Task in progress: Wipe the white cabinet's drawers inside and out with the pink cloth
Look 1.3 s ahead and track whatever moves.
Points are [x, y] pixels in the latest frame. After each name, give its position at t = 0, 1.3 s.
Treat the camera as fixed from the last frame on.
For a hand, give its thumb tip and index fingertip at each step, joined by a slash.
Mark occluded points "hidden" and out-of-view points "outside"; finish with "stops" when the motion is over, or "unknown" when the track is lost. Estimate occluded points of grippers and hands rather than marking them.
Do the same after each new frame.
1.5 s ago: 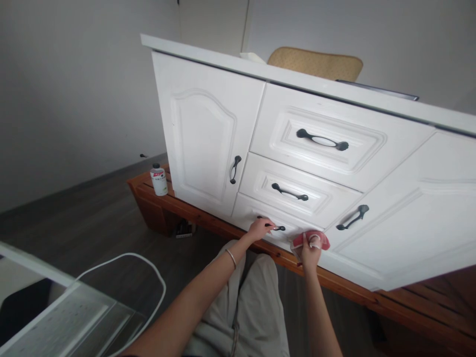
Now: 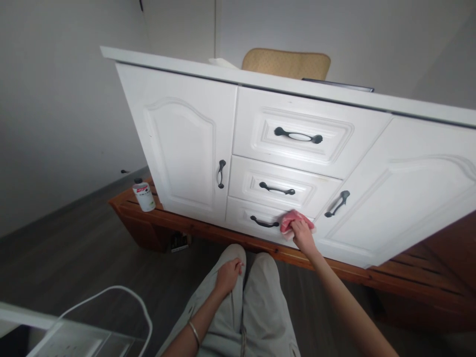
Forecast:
pink cloth: [295, 223] [257, 272]
left hand: [240, 263]/[242, 270] [240, 233]/[246, 247]
right hand: [295, 233]/[287, 229] [263, 275]/[257, 268]

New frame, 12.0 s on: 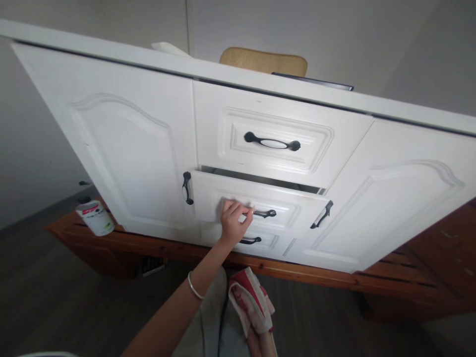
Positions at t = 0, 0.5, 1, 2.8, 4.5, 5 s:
pink cloth: hidden hidden hidden [240, 340] hidden [227, 236]
left hand: [251, 209]/[249, 218] [248, 218]/[251, 215] [240, 272]/[243, 277] [233, 243]/[236, 249] unknown

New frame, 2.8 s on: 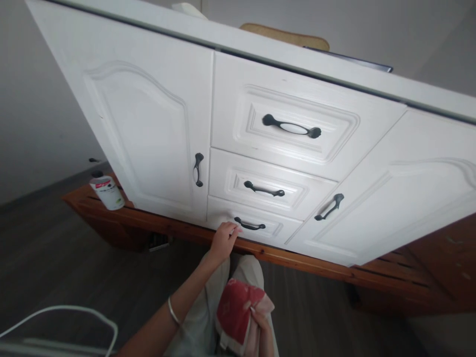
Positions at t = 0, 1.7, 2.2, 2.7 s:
pink cloth: [240, 311] hidden [233, 219] [219, 217]

